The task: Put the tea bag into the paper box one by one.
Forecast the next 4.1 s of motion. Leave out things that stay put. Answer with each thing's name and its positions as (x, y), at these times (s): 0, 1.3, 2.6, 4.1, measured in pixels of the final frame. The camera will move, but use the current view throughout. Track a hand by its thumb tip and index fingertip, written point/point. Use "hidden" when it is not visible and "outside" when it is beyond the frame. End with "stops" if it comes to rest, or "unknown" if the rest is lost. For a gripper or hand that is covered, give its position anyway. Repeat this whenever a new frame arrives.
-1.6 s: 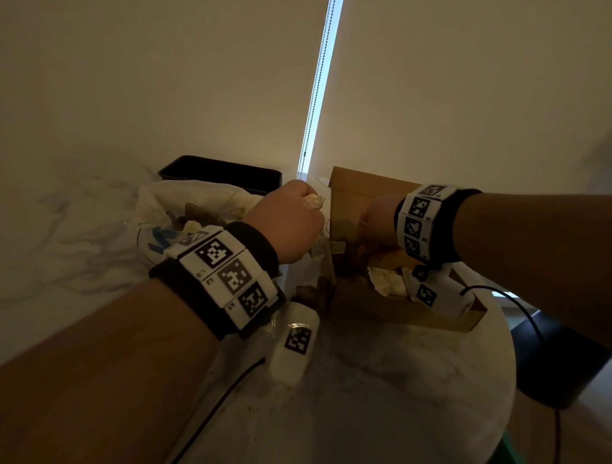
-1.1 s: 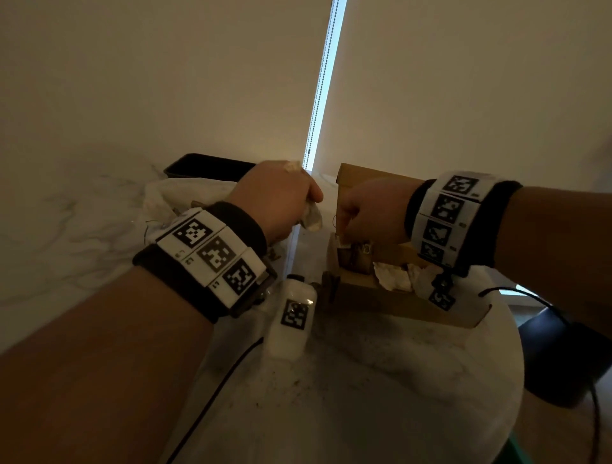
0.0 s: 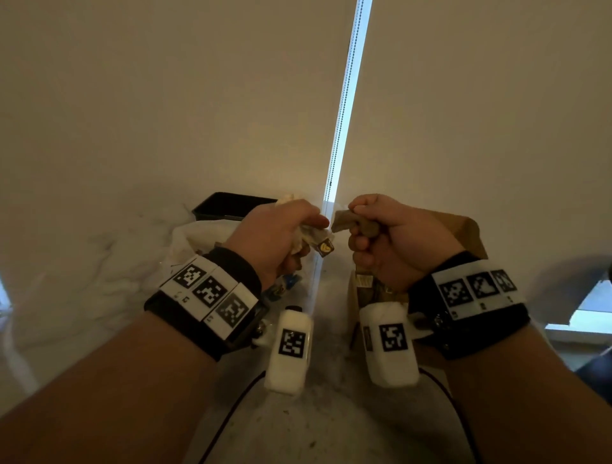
bunch of tea bags: (308, 235) (283, 198) (324, 251) (343, 269)
dark brown tea bag: (355, 223) (379, 273) (387, 232) (389, 250)
left hand: (320, 208)/(324, 227) (295, 186)/(298, 198) (348, 257)/(341, 259) (357, 262)/(348, 270)
right hand: (356, 209)/(352, 209) (352, 236)/(339, 249) (385, 215)/(373, 200) (392, 231)/(387, 220)

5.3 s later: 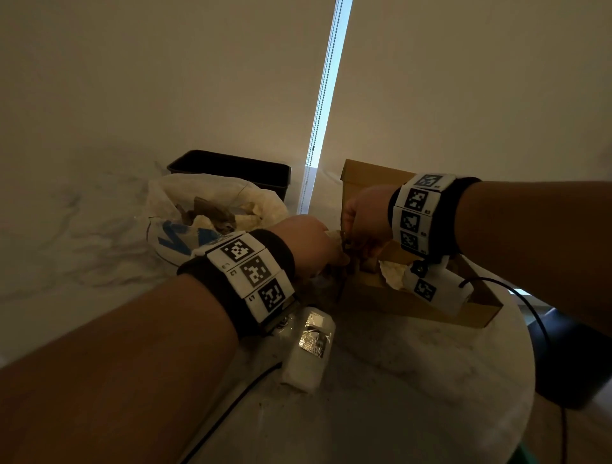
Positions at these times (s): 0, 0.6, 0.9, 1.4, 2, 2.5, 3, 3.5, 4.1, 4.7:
bunch of tea bags: (333, 239) (331, 229) (316, 191) (300, 184) (293, 199) (293, 202) (295, 202) (287, 189) (289, 195) (296, 199)
pale tea bag: hidden hidden hidden hidden (307, 189) (332, 178) (331, 166) (320, 184) (320, 188) (328, 182)
left hand: (345, 249)/(330, 252) (342, 239)/(326, 248) (325, 142)/(334, 172) (311, 161)/(319, 161) (309, 171)/(322, 178) (299, 167)/(313, 181) (305, 152)/(313, 185) (307, 165)/(308, 175) (309, 171)/(311, 179) (316, 173)/(314, 187)

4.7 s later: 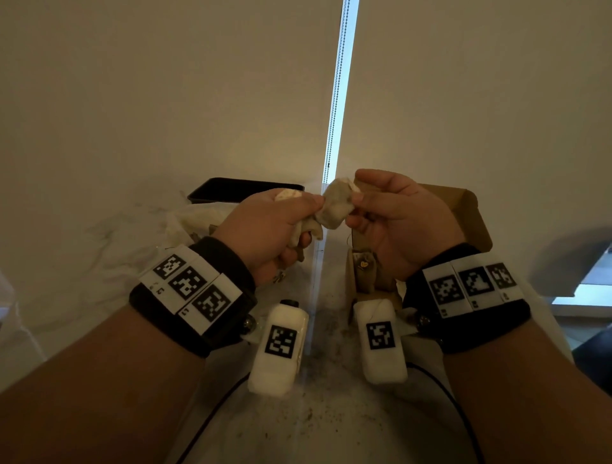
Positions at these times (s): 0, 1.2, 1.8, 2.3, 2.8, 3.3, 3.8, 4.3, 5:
bunch of tea bags: (303, 222) (323, 235) (318, 230) (305, 243) (315, 254) (317, 242) (314, 240) (301, 222) (306, 225)
pale tea bag: (336, 203) (419, 296) stops
cream tea bag with string: hidden (316, 234) (301, 219) (332, 208) (344, 191) (337, 195) (333, 204) (327, 214) (369, 208)
left hand: (320, 196)/(321, 209) (333, 189)/(345, 217) (270, 152)/(338, 200) (294, 171)/(337, 216) (345, 219)/(338, 232) (331, 208)/(329, 221) (325, 207)/(327, 220) (316, 188)/(321, 200) (316, 194)/(316, 212)
right hand: (353, 195)/(356, 175) (430, 268)/(429, 265) (312, 193)/(309, 207) (345, 193)/(340, 200) (354, 188)/(346, 186) (348, 191)/(342, 193) (343, 194)/(343, 201) (335, 200)/(336, 207) (364, 193)/(350, 186)

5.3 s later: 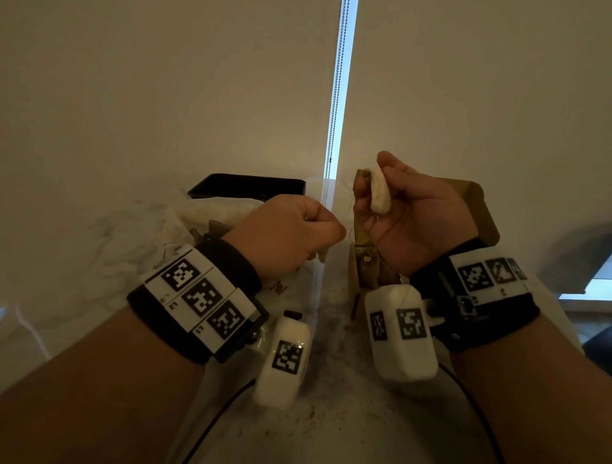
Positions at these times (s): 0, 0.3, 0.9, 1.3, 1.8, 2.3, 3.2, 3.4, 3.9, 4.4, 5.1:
bunch of tea bags: (322, 253) (324, 269) (309, 227) (310, 227) (319, 230) (321, 233) (298, 228) (301, 237) (301, 237) (302, 234) (310, 247)
cream tea bag with string: (379, 189) (381, 177) (340, 219) (342, 218) (415, 237) (424, 289) hidden hidden hidden hidden (421, 292)
wide beige tea bag: hidden hidden hidden hidden hidden hidden (309, 213) (314, 223) (339, 214) (335, 211) (418, 212)
left hand: (342, 223)/(339, 237) (344, 240)/(343, 252) (330, 192)/(332, 211) (332, 183)/(328, 206) (331, 178)/(340, 206) (336, 182)/(342, 214) (274, 143)/(317, 179) (287, 148)/(325, 187) (320, 200)/(329, 207) (321, 189)/(323, 208) (326, 188)/(323, 199)
right hand: (383, 169)/(378, 157) (388, 165)/(392, 151) (338, 207)/(334, 192) (332, 205)/(335, 187) (414, 234)/(408, 217) (421, 286)/(420, 281) (328, 192)/(320, 201) (323, 216)/(324, 214) (348, 198)/(351, 196) (340, 206)/(355, 179) (435, 216)/(425, 192)

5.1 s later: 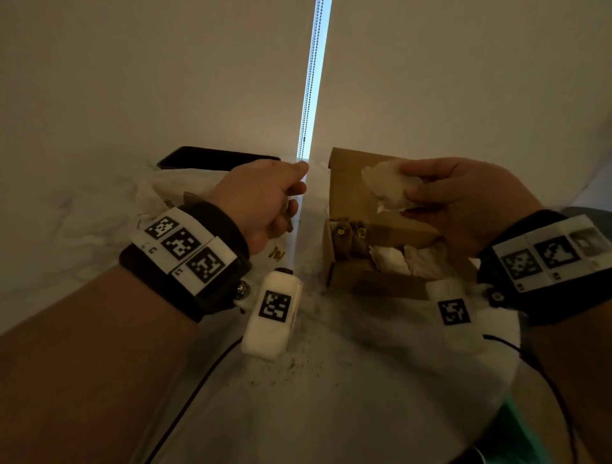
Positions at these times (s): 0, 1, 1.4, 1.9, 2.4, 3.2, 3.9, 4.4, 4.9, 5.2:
bunch of tea bags: (289, 218) (275, 185) (262, 176) (265, 186) (256, 184) (268, 174) (268, 177) (268, 180) hidden hidden
wide beige tea bag: (390, 185) (391, 260) stops
dark brown tea bag: hidden (297, 198) (288, 181) (300, 188) (319, 181) (344, 169) (350, 168) (341, 182) (334, 194) (347, 170)
left hand: (305, 161)/(301, 172) (261, 122)/(300, 157) (244, 115)/(286, 144) (270, 137)/(290, 162) (272, 151)/(271, 161) (275, 170)/(273, 155) (325, 192)/(326, 190) (265, 152)/(274, 157) (270, 141)/(283, 151) (295, 169)/(300, 179)
right hand: (404, 191)/(396, 168) (333, 186)/(333, 194) (298, 168)/(294, 169) (313, 191)/(305, 177) (331, 197)/(315, 162) (340, 157)/(330, 138) (345, 156)/(331, 127) (337, 158)/(318, 147) (324, 164)/(301, 164) (353, 151)/(328, 132)

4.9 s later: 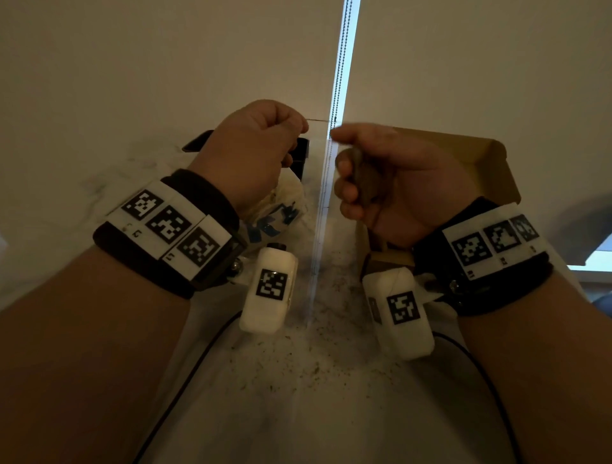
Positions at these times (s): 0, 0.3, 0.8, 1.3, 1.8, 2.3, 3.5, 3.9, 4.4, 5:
bunch of tea bags: hidden hidden hidden hidden hidden hidden hidden hidden (305, 164) (335, 169)
dark brown tea bag: (367, 175) (385, 147) (382, 138) (379, 145) (362, 181) (350, 175) (390, 231) (388, 232) (388, 232) hidden
left hand: (294, 115)/(309, 126) (322, 146)/(328, 159) (323, 161)/(329, 165) (334, 178)/(334, 179) (348, 163)/(354, 160) (338, 150)/(339, 150) (339, 135)/(340, 149) (338, 136)/(337, 149) (280, 85)/(327, 131) (340, 151)/(344, 154)
right hand: (356, 139)/(328, 140) (391, 123)/(362, 100) (387, 113)/(369, 100) (381, 122)/(365, 112) (343, 156)/(338, 158) (346, 157)/(339, 164) (408, 213)/(395, 217) (398, 223)/(389, 217) (358, 169)/(362, 167) (344, 160)/(343, 162)

